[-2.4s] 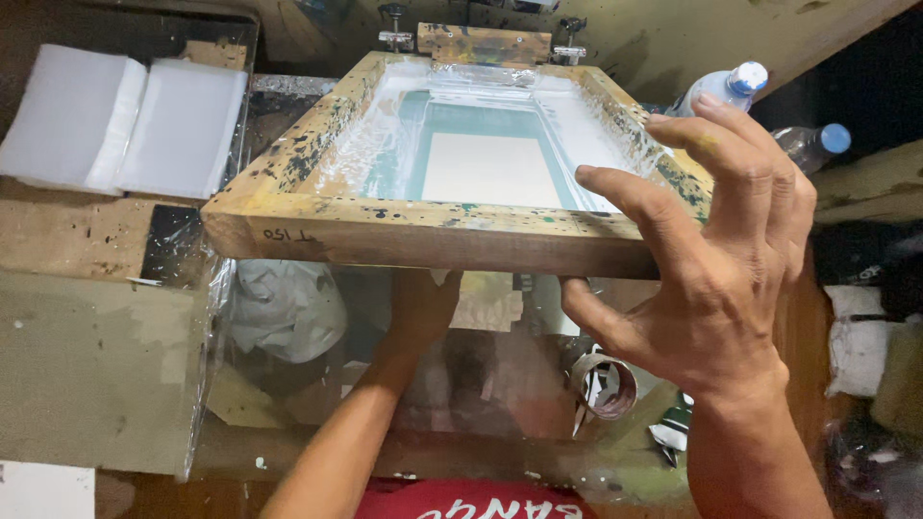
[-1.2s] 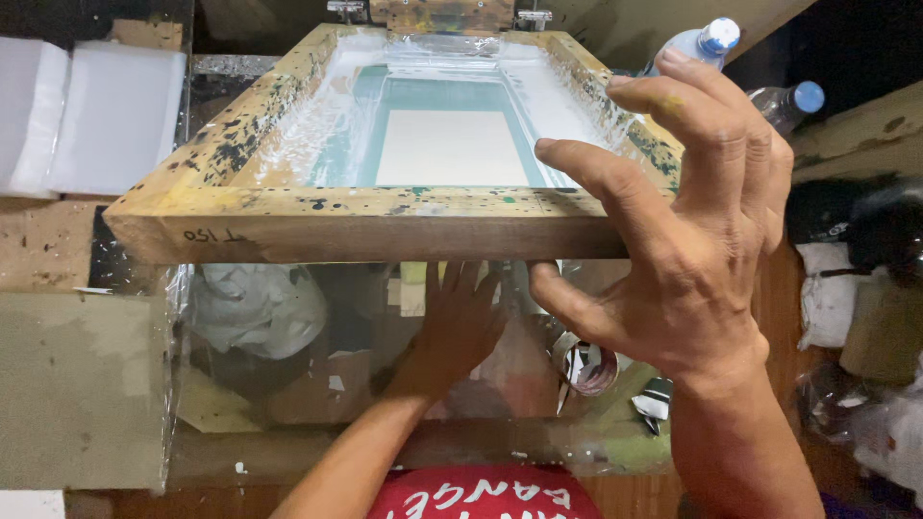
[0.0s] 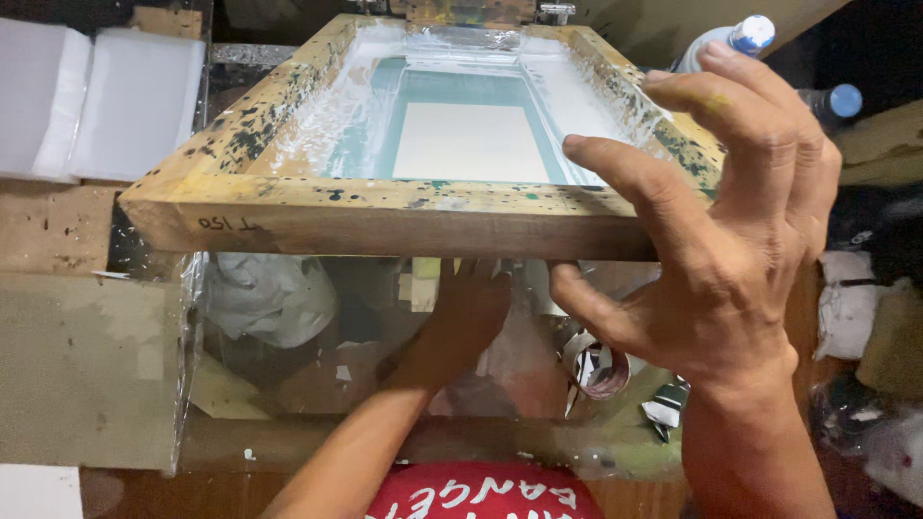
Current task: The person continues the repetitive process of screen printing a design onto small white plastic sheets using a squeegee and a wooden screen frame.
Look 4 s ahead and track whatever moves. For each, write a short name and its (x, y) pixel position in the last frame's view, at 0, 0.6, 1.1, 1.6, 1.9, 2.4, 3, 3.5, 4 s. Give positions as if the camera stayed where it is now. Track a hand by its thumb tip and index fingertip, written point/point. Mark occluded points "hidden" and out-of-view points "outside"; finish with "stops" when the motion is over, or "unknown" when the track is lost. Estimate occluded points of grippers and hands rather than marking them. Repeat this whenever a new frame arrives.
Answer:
wooden screen printing frame: (454, 133) (445, 139) (441, 137) (450, 142) (446, 137) (433, 138) (440, 145) (419, 151) (402, 151)
left hand: (502, 301)/(507, 290) (524, 242)/(512, 220) (520, 238)/(514, 238) (452, 334)/(432, 261) (439, 336)/(405, 264) (440, 328)/(408, 260) (431, 342)/(385, 278) (420, 337)/(390, 312) (428, 352)/(405, 325)
right hand: (561, 248)/(582, 148) (578, 233)/(587, 143) (572, 228)/(587, 149) (582, 236)/(595, 157) (585, 237)/(595, 156) (580, 239)/(594, 152) (581, 247)/(596, 163) (573, 261)/(582, 175) (563, 264)/(564, 194)

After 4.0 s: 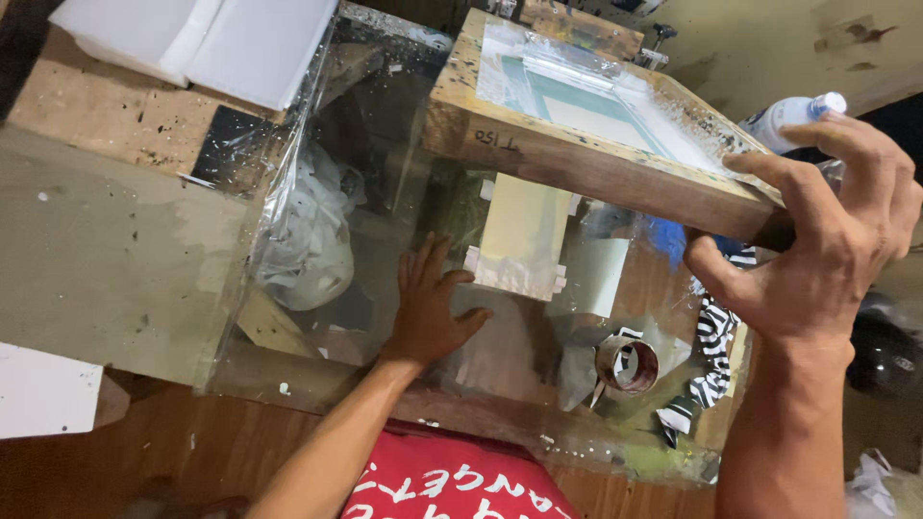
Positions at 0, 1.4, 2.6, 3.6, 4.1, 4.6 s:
wooden screen printing frame: (591, 115) (648, 119) (634, 118) (628, 118) (613, 170) (557, 197)
right hand: (709, 234)/(738, 173) (714, 240)/(751, 175) (716, 228)/(750, 171) (704, 240)/(733, 184) (650, 322)/(708, 286) (636, 376)/(649, 357)

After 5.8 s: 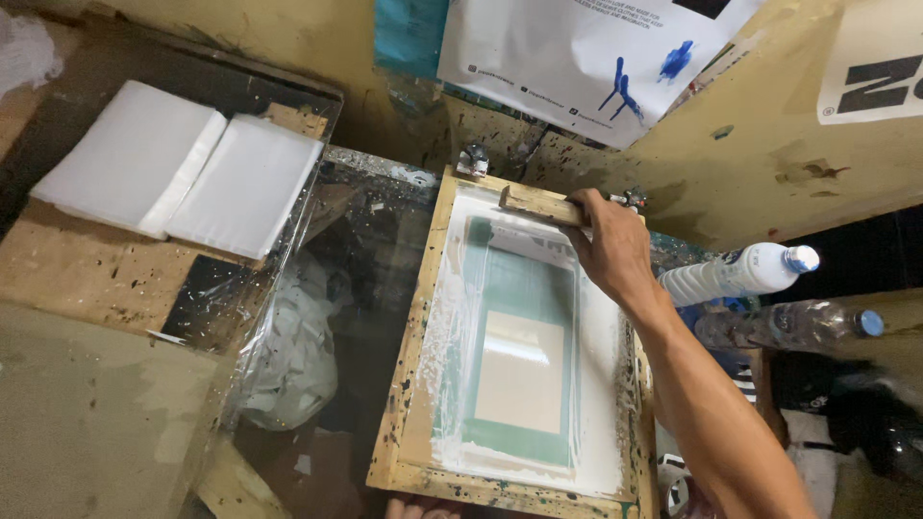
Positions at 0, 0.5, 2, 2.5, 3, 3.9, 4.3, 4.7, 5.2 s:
wooden screen printing frame: (515, 344) (518, 348) (510, 327) stops
wooden-handled squeegee: (555, 211) (517, 227) (484, 423) (487, 413) (489, 357) (486, 410) (479, 423) (476, 416) (480, 361)
right hand: (570, 241)/(573, 211) (529, 243)/(527, 226) (533, 464)/(505, 406) (522, 453)/(514, 398) (522, 393)/(515, 347) (527, 443)/(514, 401) (517, 451)/(512, 403) (517, 451)/(508, 406) (521, 396)/(512, 348)

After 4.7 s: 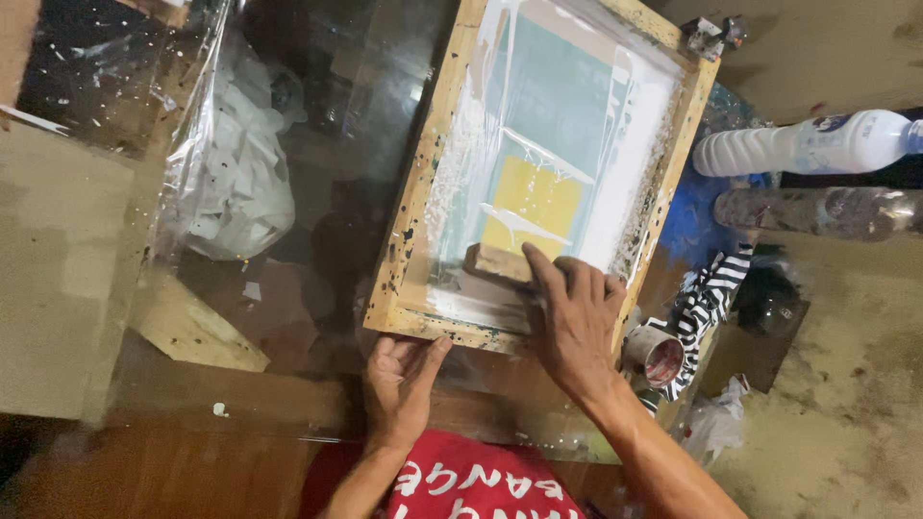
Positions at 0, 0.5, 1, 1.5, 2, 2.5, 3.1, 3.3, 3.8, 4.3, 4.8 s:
wooden screen printing frame: (545, 166) (543, 170) (553, 172) (756, 85) (840, 45) (886, 70) (848, 133) (826, 129) (781, 137) (753, 113) (762, 109)
wooden-handled squeegee: (519, 268) (534, 202) (597, 135) outside outside outside outside outside outside outside outside
small plastic sheet with white print: hidden hidden hidden (569, 243) (533, 219) (556, 227) (589, 423) (589, 423) (589, 423) (539, 396) (163, 283)
clear plastic sheet: hidden hidden hidden hidden hidden hidden (339, 259) (331, 255) (320, 256) stops
left hand: (444, 350)/(432, 338) (443, 355)/(430, 334) (449, 378)/(420, 372) (560, 207)/(534, 172) (501, 133)/(516, 108) (509, 139)/(528, 110) (228, 225)/(239, 219) (203, 241)/(216, 228) (421, 346)/(419, 314) (419, 359)/(418, 354) outside
right hand: (532, 304)/(532, 257) (544, 247)/(550, 191) (582, 193)/(617, 120) outside outside outside outside outside outside outside outside

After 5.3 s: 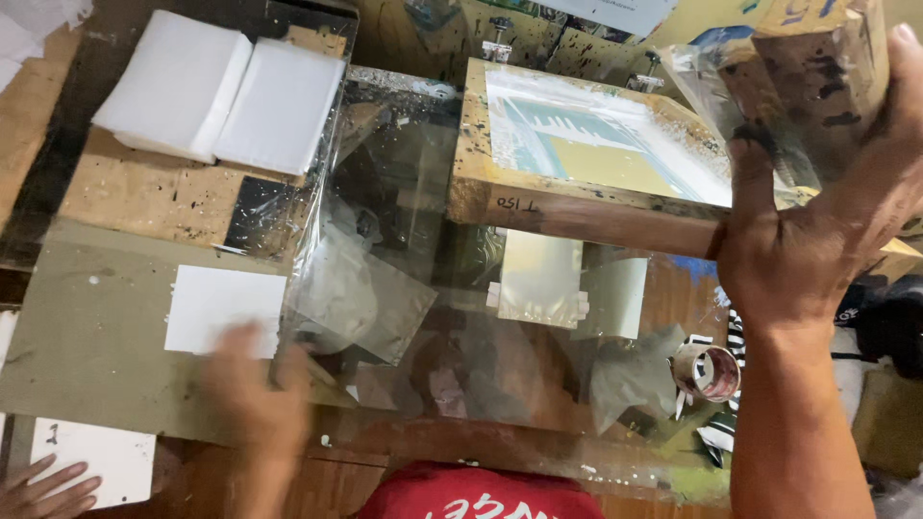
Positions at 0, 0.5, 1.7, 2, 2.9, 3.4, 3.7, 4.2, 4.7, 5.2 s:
wooden screen printing frame: (598, 156) (614, 157) (596, 158) (595, 151) (610, 144) (568, 218) (551, 223) (548, 226) (544, 231) (539, 225)
wooden-handled squeegee: (793, 87) (796, 87) (771, 103) (775, 101) (782, 90) (611, 293) (601, 258) (547, 228) (551, 229) (531, 301)
clear plastic sheet: (372, 303) (387, 284) (265, 81) (277, 97) hidden hidden hidden hidden hidden hidden
left hand: (304, 353)/(265, 334) (405, 348)/(412, 336) (233, 69)/(250, 61) (259, 156)/(276, 140) (514, 329)/(493, 284) (507, 429)/(467, 391) (503, 420)/(472, 406) (506, 419)/(475, 399) (493, 390)/(477, 375) (484, 383)/(479, 381)
right hand: (747, 148)/(908, 57) (741, 144)/(898, 59) (743, 148)/(779, 109) (748, 147)/(770, 113) (735, 156)/(887, 78) (622, 320)/(669, 274) (608, 303)/(627, 237) (576, 259)/(559, 214) (563, 267)/(561, 212) (565, 340)/(538, 286)

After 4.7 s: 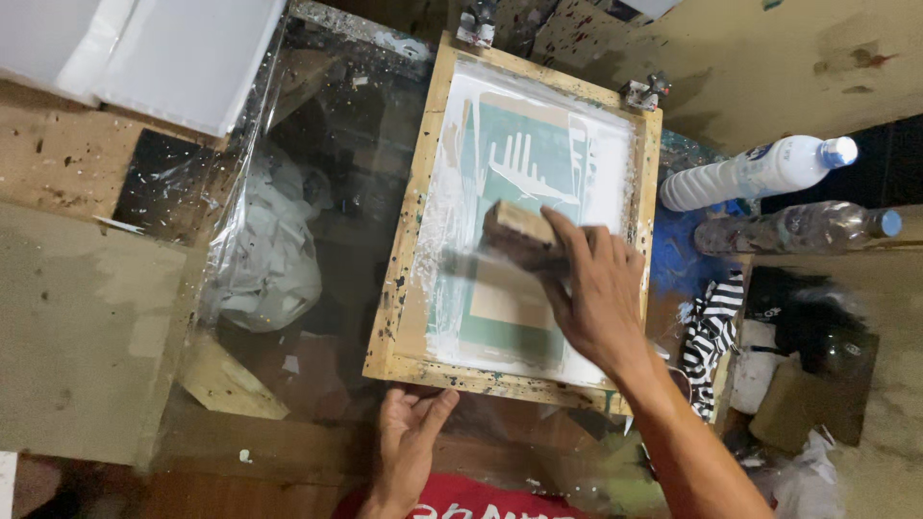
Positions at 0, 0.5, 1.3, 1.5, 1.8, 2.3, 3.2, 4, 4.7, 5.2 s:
wooden screen printing frame: (522, 231) (516, 221) (520, 221) (519, 225) (520, 224) (519, 224) (617, 175) (640, 161) (663, 148) hidden
wooden-handled squeegee: (534, 238) (501, 310) (529, 235) (506, 314) (511, 285) (511, 260) (784, 127) (846, 122) (904, 118) hidden
small plastic sheet with white print: (512, 305) (512, 305) (512, 305) (512, 305) (512, 305) (512, 305) (512, 305) (502, 274) (524, 270) (178, 270)
left hand: (451, 403)/(434, 383) (442, 393)/(436, 388) (447, 389)/(424, 407) (447, 393)/(436, 392) (448, 392)/(438, 389) (447, 394)/(428, 408) (498, 276)/(512, 254) (481, 191)/(478, 201) (490, 229)/(493, 211) (43, 318)/(27, 315)
right hand: (542, 281)/(548, 220) (533, 354)/(510, 295) (538, 275)/(540, 222) (539, 345)/(516, 297) (521, 321)/(520, 274) (523, 293)/(521, 246) (794, 199)/(907, 134) unknown

